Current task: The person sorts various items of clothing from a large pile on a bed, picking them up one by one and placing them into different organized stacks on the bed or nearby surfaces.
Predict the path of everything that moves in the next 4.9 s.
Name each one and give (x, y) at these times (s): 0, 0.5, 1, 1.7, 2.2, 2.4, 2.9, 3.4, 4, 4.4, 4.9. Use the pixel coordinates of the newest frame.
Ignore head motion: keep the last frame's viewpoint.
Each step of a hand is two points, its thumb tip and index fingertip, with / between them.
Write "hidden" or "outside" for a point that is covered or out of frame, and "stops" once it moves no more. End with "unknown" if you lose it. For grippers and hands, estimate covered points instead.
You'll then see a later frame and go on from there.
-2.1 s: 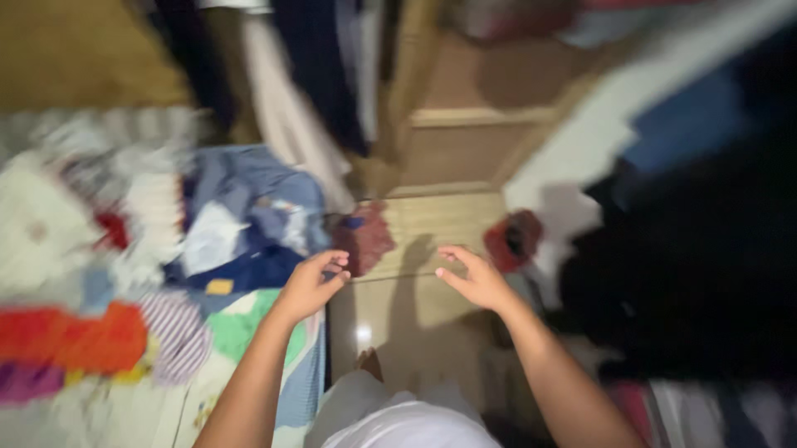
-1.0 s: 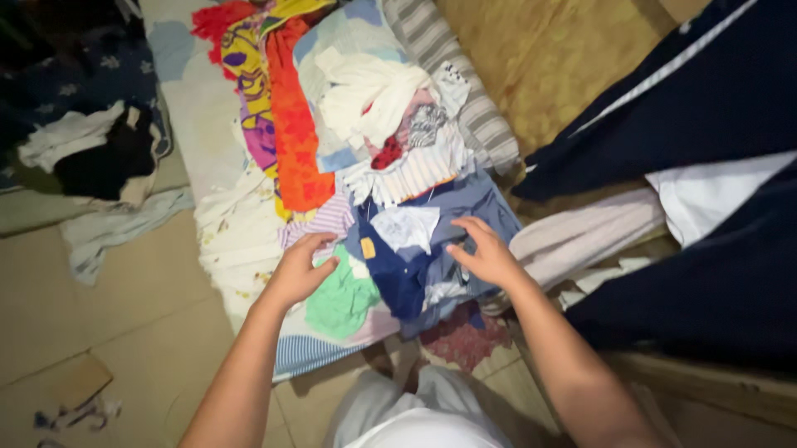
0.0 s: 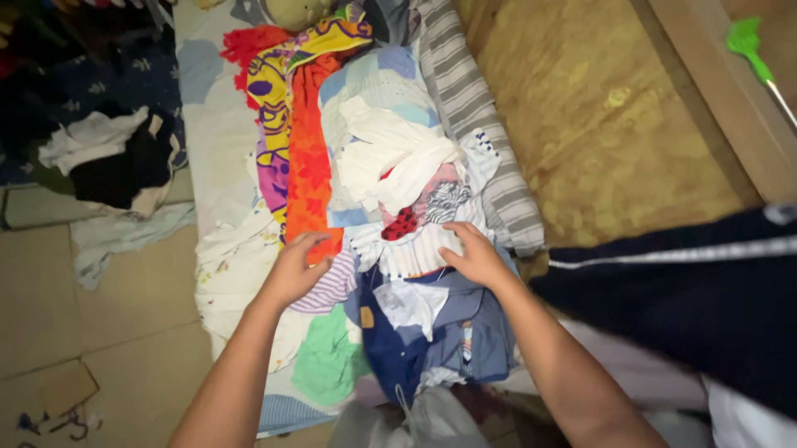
white garment: (392, 156) (392, 147) (426, 191) (454, 299) (397, 286) (388, 297) (383, 297) (319, 335) (184, 391) outside outside
left hand: (331, 259)/(328, 235) (360, 247)/(356, 227) (383, 260)/(380, 240) (409, 271)/(406, 250) (356, 284)/(381, 266) (357, 312)/(379, 292) (325, 351)/(353, 344) (294, 356)/(281, 319) (157, 429)/(126, 405) outside outside
right hand: (444, 250)/(446, 226) (433, 167)/(430, 132) (471, 168)/(469, 166) (504, 300)/(496, 295) (440, 328)/(447, 276) (397, 337)/(411, 282) (423, 311)/(403, 290) (341, 370)/(334, 329) (207, 444)/(169, 379) outside outside

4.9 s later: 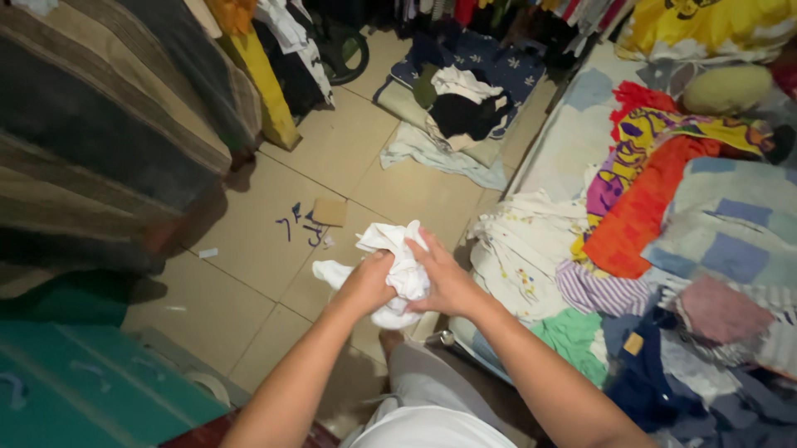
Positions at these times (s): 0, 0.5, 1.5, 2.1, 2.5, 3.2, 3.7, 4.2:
white garment: (396, 268) (404, 171) (452, 23) outside outside (456, 135) stops
left hand: (396, 284)/(396, 260) (406, 191)/(400, 149) (444, 33)/(452, 12) outside outside (515, 20)/(529, 16) (526, 106)/(544, 111) (505, 230)/(523, 246)
right hand: (408, 312)/(407, 240) (412, 197)/(412, 158) (452, 31)/(463, 5) outside outside (531, 88)/(557, 91) (498, 177)/(519, 192) (440, 289)/(454, 318)

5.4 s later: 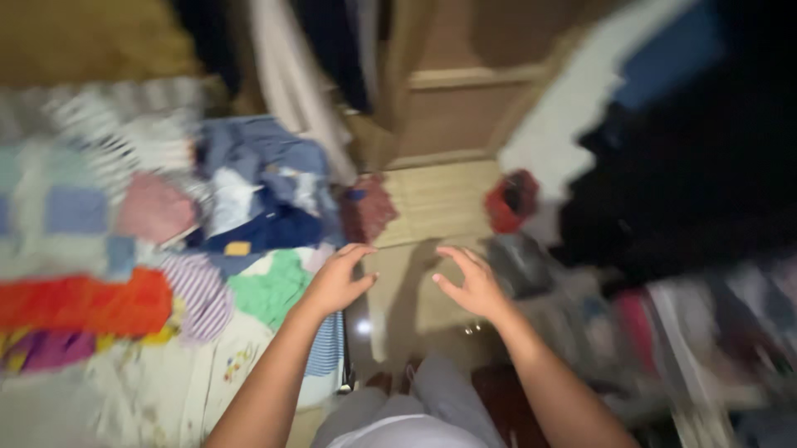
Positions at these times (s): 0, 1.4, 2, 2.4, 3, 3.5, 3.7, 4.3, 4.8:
pink polka-dot garment: (157, 208) (211, 204) (219, 175) (238, 130) (258, 105) (265, 111) (266, 110) (277, 209) (305, 423)
zebra-print garment: hidden (206, 127) (206, 127) (219, 140) (235, 155) (233, 166) (234, 159) (305, 275) outside
left hand: (375, 275)/(374, 248) (250, 194)/(205, 198) (221, 186)/(218, 182) (235, 138)/(225, 132) (260, 184)/(243, 180) (243, 182)/(231, 187) (239, 178)/(228, 182) (306, 301)/(284, 307) outside
right hand: (437, 277)/(441, 248) (269, 160)/(241, 138) (246, 161)/(210, 135) (241, 130)/(225, 112) (266, 110)/(247, 90) (275, 114)/(257, 97) (273, 111)/(256, 96) (292, 204)/(257, 198) (319, 407)/(282, 432)

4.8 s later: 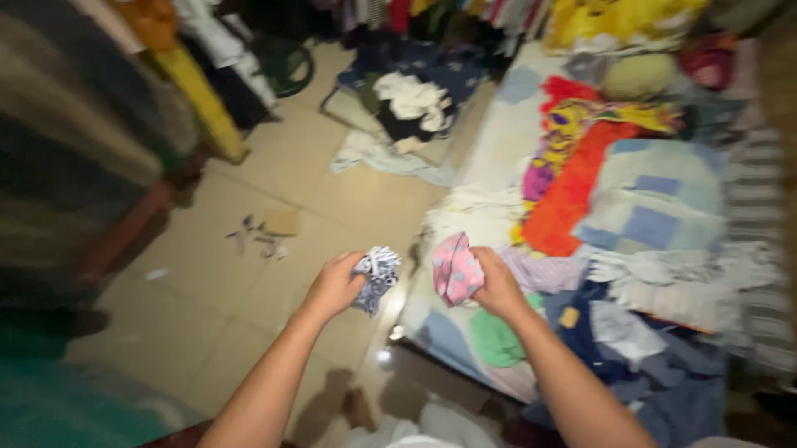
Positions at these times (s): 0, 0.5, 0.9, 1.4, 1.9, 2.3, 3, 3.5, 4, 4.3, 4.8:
pink polka-dot garment: (456, 269) (374, 216) (371, 143) (379, 87) (399, 28) outside (442, 105) stops
zebra-print garment: (376, 276) (284, 222) (280, 146) (292, 69) outside outside (419, 100) stops
left hand: (360, 273)/(365, 256) (277, 223)/(285, 206) (274, 153)/(279, 138) (285, 80)/(291, 69) (324, 10)/(330, 1) outside outside outside (420, 33)/(434, 35) (438, 89)/(452, 95) (461, 214)/(474, 223)
right hand: (462, 283)/(468, 252) (384, 225)/(380, 195) (381, 154)/(377, 129) (386, 96)/(386, 75) (405, 37)/(409, 17) (419, 1)/outside outside (442, 32)/(460, 19) (450, 110)/(470, 110) (444, 171)/(465, 177) (425, 293)/(449, 309)

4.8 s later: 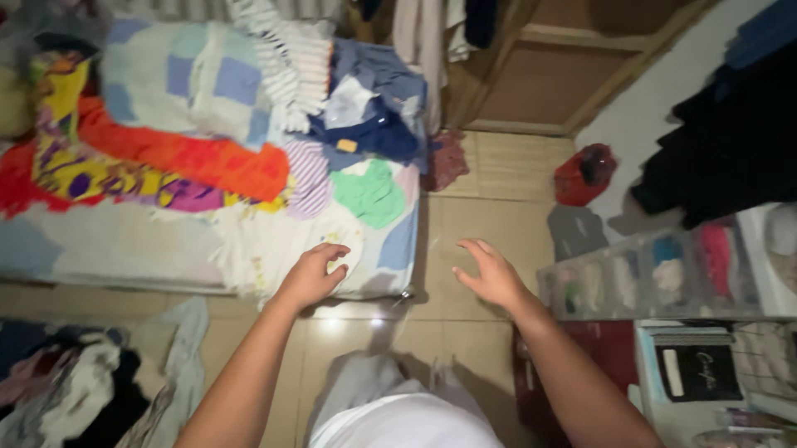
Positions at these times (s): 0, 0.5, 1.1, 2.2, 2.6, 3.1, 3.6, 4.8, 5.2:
bundle of blue and white clothes: (361, 122) (361, 122) (361, 122) (394, 73) (405, 69) (397, 81) (392, 103) (335, 226) (330, 327)
left hand: (345, 270)/(346, 253) (386, 187)/(386, 173) (386, 120)/(378, 109) (434, 96)/(377, 76) (407, 85)/(393, 73) (398, 58)/(387, 50) (423, 96)/(350, 77) (359, 210)/(306, 210) (331, 343)/(282, 341)
right hand: (455, 270)/(459, 242) (474, 196)/(474, 163) (435, 107)/(416, 84) (412, 72)/(403, 66) (422, 49)/(409, 37) (412, 87)/(393, 72) (395, 77)/(373, 79) (362, 185)/(348, 180) (356, 315)/(275, 296)

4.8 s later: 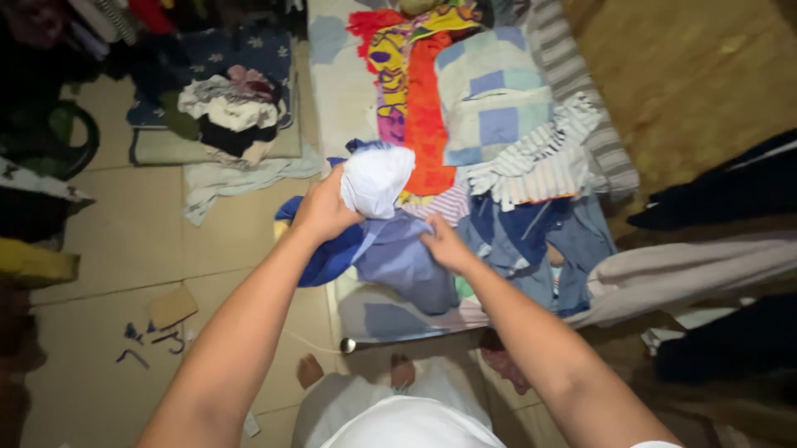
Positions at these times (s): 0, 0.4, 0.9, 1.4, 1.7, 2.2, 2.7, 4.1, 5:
bundle of blue and white clothes: (367, 212) (248, 215) (138, 196) (99, 105) (74, 27) outside outside hidden hidden
left hand: (366, 214)/(355, 166) (248, 217)/(246, 173) (155, 212)/(147, 155) (115, 129)/(105, 77) (92, 56)/(83, 6) outside outside (385, 160)/(409, 162) (467, 208)/(483, 200)
right hand: (417, 234)/(421, 220) (264, 227)/(277, 156) (178, 189)/(176, 166) (141, 106)/(132, 83) (120, 35)/(109, 13) outside outside (378, 228)/(406, 232) (502, 270)/(522, 260)

